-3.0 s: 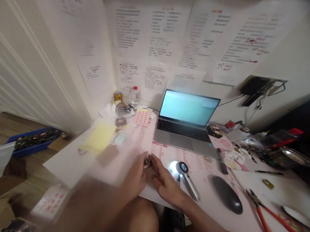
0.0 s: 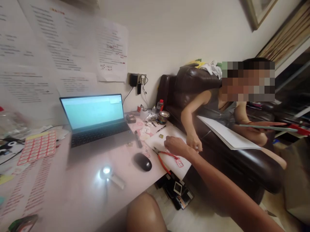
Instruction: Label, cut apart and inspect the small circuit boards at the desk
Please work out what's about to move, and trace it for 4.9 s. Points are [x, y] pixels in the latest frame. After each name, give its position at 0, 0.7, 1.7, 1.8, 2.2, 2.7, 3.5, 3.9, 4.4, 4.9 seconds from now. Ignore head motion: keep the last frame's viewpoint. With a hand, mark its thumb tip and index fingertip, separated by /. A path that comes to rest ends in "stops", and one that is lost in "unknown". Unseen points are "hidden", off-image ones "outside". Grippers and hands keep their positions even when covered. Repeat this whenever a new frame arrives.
green circuit board with red-edged label: hidden hidden [76, 201] [77, 206] outside [77, 222] [74, 220] [80, 216] [78, 222] [74, 224]
right hand: [164, 148]/[164, 143] [127, 158]/[131, 160] outside [96, 231]/[105, 231] [79, 221]/[92, 220] [101, 227]/[81, 221] [91, 214]/[88, 223] [89, 215]/[87, 227] [84, 225]/outside [91, 219]/[79, 220]

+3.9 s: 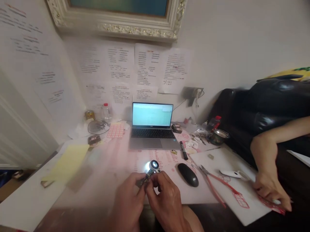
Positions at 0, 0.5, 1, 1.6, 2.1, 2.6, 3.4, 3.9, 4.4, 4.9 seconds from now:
green circuit board with red-edged label: [147, 177] [147, 180] [143, 180] [144, 193] [146, 193] [146, 191] [132, 190] [132, 190] [129, 190] [130, 188]
black marker pen: hidden hidden hidden hidden hidden hidden hidden [136, 175] [140, 171] [155, 184]
left hand: [149, 181]/[148, 178] [150, 184]/[151, 177] [149, 185]/[148, 175] [139, 207]/[141, 179] [139, 200]/[149, 193] [140, 200]/[146, 198] [126, 197]/[130, 194] [126, 198]/[129, 193] [126, 197]/[129, 185] [128, 197]/[132, 181]
right hand: [153, 180]/[152, 187] [152, 183]/[150, 190] [154, 183]/[148, 179] [155, 197]/[144, 184] [152, 200]/[146, 185] [151, 199]/[145, 184] [151, 185]/[144, 182] [140, 193]/[134, 184] [140, 188]/[136, 179] [142, 183]/[146, 186]

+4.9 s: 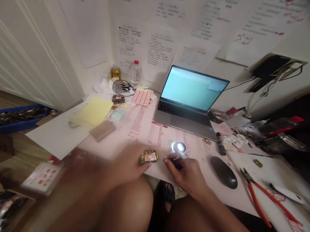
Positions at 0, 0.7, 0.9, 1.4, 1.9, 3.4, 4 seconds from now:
left hand: [145, 163]/[154, 150] [146, 162]/[154, 157] stops
right hand: [167, 157]/[169, 161] [159, 155]/[163, 161] stops

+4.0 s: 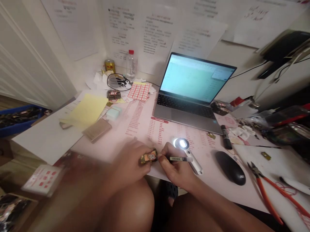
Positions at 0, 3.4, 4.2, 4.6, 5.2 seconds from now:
green circuit board with red-edged label: [149, 157] [230, 113] stops
black marker pen: [175, 159] [166, 152] [168, 149] [171, 143] [176, 148]
yellow-black circuit board with label: hidden [116, 141] [140, 135] [151, 148] [151, 147]
left hand: [145, 162]/[154, 157] [100, 149]/[103, 133] [132, 142]/[135, 134] [142, 151]/[149, 141] [142, 148]/[147, 137]
right hand: [159, 154]/[164, 161] [184, 164]/[181, 164] [174, 156]/[170, 158] [173, 158]/[163, 151] [182, 156]/[170, 151]

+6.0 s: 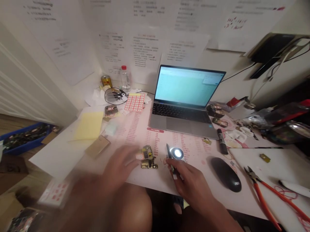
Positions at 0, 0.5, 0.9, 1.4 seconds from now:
black marker pen: [171, 160] [153, 157] [166, 151] [160, 154]
yellow-black circuit board with label: [146, 153] [134, 147] [132, 147] [147, 161]
notched dark circuit board: [149, 164] [145, 160] [152, 154] hidden
left hand: [137, 158]/[138, 148] [130, 153]/[130, 145] [128, 152]/[127, 144] [140, 167]/[146, 154]
right hand: [180, 172]/[166, 162] [159, 166]/[147, 161] [165, 152]/[160, 148] [161, 166]/[159, 158]

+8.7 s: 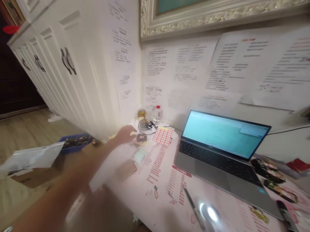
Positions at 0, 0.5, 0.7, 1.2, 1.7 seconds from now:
dark circuit board bundle: [141, 137] [145, 134] [155, 152] [165, 187] [167, 187]
left hand: [137, 136]/[137, 131] [146, 138]/[147, 132] [153, 157]/[156, 142] [162, 191]/[170, 187] [165, 195]/[171, 192]

